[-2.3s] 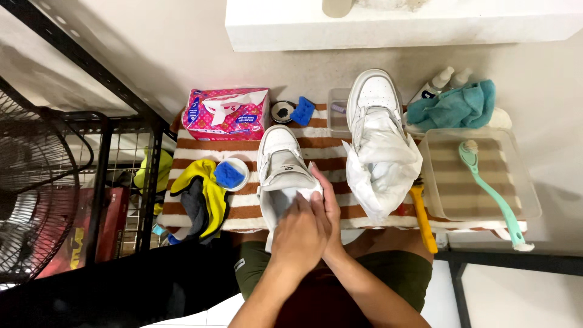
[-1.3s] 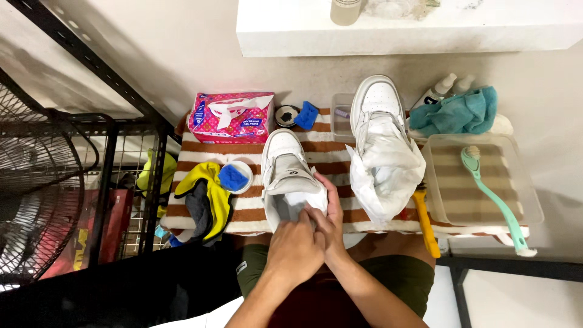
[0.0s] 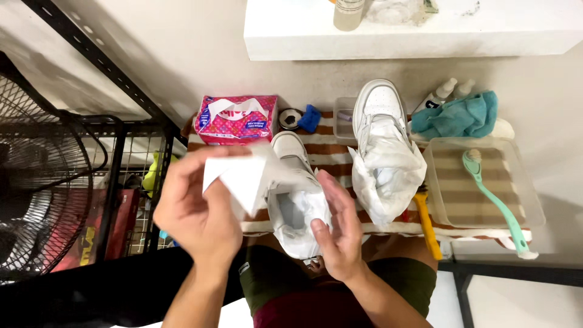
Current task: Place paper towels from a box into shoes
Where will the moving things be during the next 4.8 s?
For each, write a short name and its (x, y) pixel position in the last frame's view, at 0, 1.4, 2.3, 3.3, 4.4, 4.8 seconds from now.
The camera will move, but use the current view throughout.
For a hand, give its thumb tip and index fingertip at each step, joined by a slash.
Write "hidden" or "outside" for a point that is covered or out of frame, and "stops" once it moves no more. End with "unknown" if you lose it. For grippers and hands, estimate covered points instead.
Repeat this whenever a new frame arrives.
white paper towel: (244, 175) (282, 217) (282, 217) hidden hidden hidden
white paper towel: (235, 108) (235, 108) (288, 238) (282, 213) (282, 213) hidden
white paper towel: hidden hidden (234, 114) (234, 114) (270, 242) (278, 213)
left hand: (221, 166)/(228, 149) (226, 133)/(211, 115) (218, 234)/(228, 235) (245, 126)/(222, 91) (229, 231)/(241, 234) (236, 228)/(200, 222)
right hand: (320, 218)/(329, 182) (335, 211)/(342, 188) (349, 241)/(336, 179) (351, 197)/(351, 182) (312, 200)/(307, 180) (307, 188)/(306, 175)

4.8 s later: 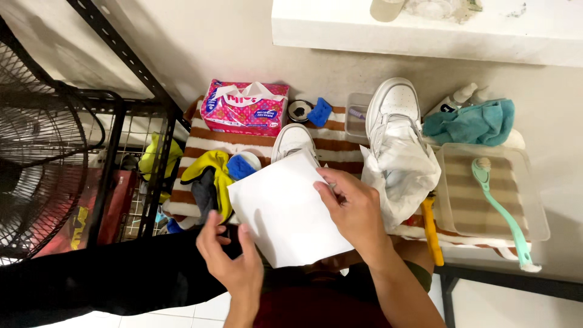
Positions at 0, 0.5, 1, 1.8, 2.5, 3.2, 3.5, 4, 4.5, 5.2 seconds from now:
white paper towel: (290, 211) (301, 194) (305, 200) (305, 199) (300, 204) (304, 212) (305, 220) (307, 218) (303, 212) (306, 243)
left hand: (241, 222)/(204, 213) (287, 232)/(267, 207) (282, 231)/(266, 201) (261, 212)/(260, 185) (264, 215)/(257, 185) (290, 217)/(271, 174) (287, 195)/(276, 166) (283, 193)/(278, 171) (287, 207)/(272, 165) (262, 99)/(243, 57)
right hand: (318, 186)/(318, 172) (296, 228)/(296, 208) (289, 215)/(289, 213) (287, 215)/(287, 217) (286, 218)/(292, 211) (316, 216)/(329, 169) (314, 197)/(324, 161) (305, 169)/(302, 158) (308, 212)/(322, 163) (359, 212)/(368, 178)

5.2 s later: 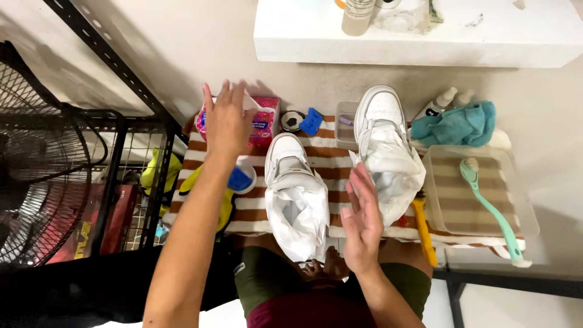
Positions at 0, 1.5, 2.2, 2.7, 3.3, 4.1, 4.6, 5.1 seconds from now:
white paper towel: (248, 100) (297, 183) (284, 181) (280, 183) (261, 209) (261, 209) (261, 209) hidden
white paper towel: hidden (239, 107) (239, 107) (250, 102) (277, 160) (292, 183) (299, 176) (279, 191)
left hand: (255, 110)/(236, 72) (260, 175)/(250, 155) (266, 159)/(260, 146) (247, 118)/(238, 91) (256, 156)/(237, 115) (250, 174)/(237, 146) (253, 177)/(250, 151) (236, 140)/(235, 136)
right hand: (347, 210)/(355, 177) (329, 160)/(333, 128) (296, 180)/(295, 150) (289, 187)/(294, 149) (342, 200)/(330, 122) (338, 147)/(337, 130) (329, 141)/(323, 118) (292, 172)/(296, 144)

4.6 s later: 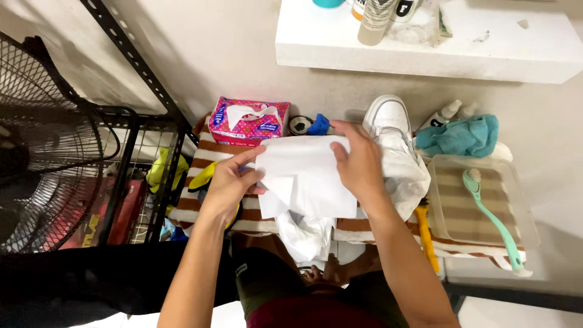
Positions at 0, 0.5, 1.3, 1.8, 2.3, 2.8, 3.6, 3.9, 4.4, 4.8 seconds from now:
white paper towel: (308, 176) (289, 188) hidden hidden hidden hidden hidden hidden hidden hidden
white paper towel: (250, 113) (250, 113) (306, 186) (311, 184) (305, 183) (302, 174) (300, 179) (304, 175) (296, 177) (299, 175)
left hand: (263, 175)/(261, 150) (249, 139)/(249, 135) (285, 156)/(292, 144) (265, 177)/(267, 177) (266, 174)/(248, 167) (289, 198)/(287, 164) (297, 205)/(278, 178) (298, 216)/(264, 169) (284, 212)/(275, 178) (273, 179)/(283, 169)
right hand: (338, 143)/(334, 122) (303, 171)/(307, 144) (320, 188)/(358, 121) (340, 145)/(335, 128) (322, 140)/(322, 122) (307, 189)/(294, 174) (300, 200)/(279, 183) (292, 185)/(276, 187) (290, 201)/(299, 198) (291, 194)/(296, 192)

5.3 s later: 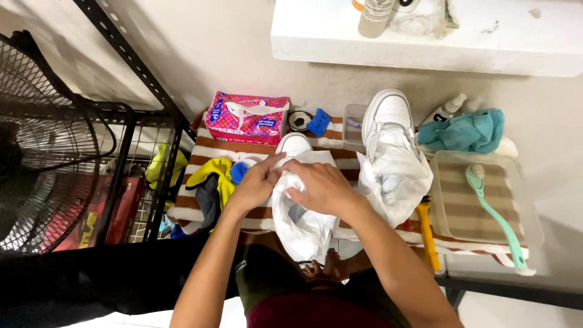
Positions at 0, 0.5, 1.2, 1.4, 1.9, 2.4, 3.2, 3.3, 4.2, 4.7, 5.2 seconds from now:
white paper towel: (295, 175) (305, 179) stops
left hand: (280, 169)/(285, 157) (299, 194)/(306, 149) (293, 185)/(313, 167) (301, 202)/(311, 167) (299, 186)/(318, 166) (292, 183)/(309, 179) (290, 177)/(310, 174) (290, 180)/(311, 177) (304, 197)/(311, 180) (302, 199)/(313, 179) (304, 205)/(308, 150)
right hand: (293, 188)/(291, 175) (305, 207)/(301, 163) (317, 187)/(322, 178) (311, 190)/(315, 159) (308, 204)/(316, 146) (321, 182)/(315, 173) (327, 192)/(329, 170) (330, 193)/(337, 173) (324, 193)/(320, 185) (314, 198)/(314, 184) (308, 196)/(317, 157)

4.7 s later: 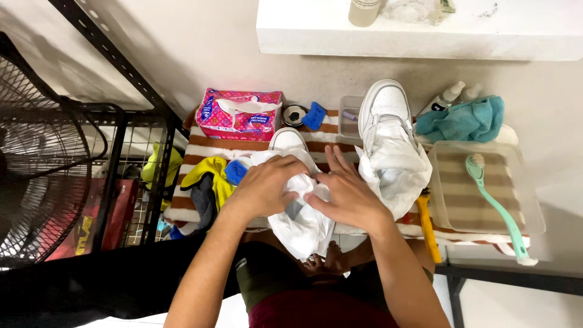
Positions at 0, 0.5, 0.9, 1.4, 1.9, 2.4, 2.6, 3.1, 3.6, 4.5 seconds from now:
white paper towel: (302, 237) (302, 237) (302, 237) (302, 237) (302, 237) (302, 237) (302, 237) (302, 237) (306, 212) (301, 226)
white paper towel: (299, 179) (299, 177) (290, 176) (284, 179) (288, 180) (290, 180) (289, 179) (291, 175) stops
left hand: (298, 198)/(309, 177) (300, 205)/(302, 148) (280, 192)/(282, 168) (281, 198)/(271, 166) (283, 198)/(272, 164) (282, 196)/(281, 167) (283, 193)/(270, 166) (257, 248)/(244, 202) (266, 240)/(269, 211) (290, 217)/(267, 180)
right hand: (311, 197)/(310, 182) (304, 195)/(312, 155) (303, 190)/(292, 168) (296, 190)/(284, 174) (297, 197)/(279, 171) (292, 192)/(280, 171) (303, 180)/(294, 156) (335, 219)/(341, 185) (269, 251)/(282, 201) (306, 208)/(317, 168)

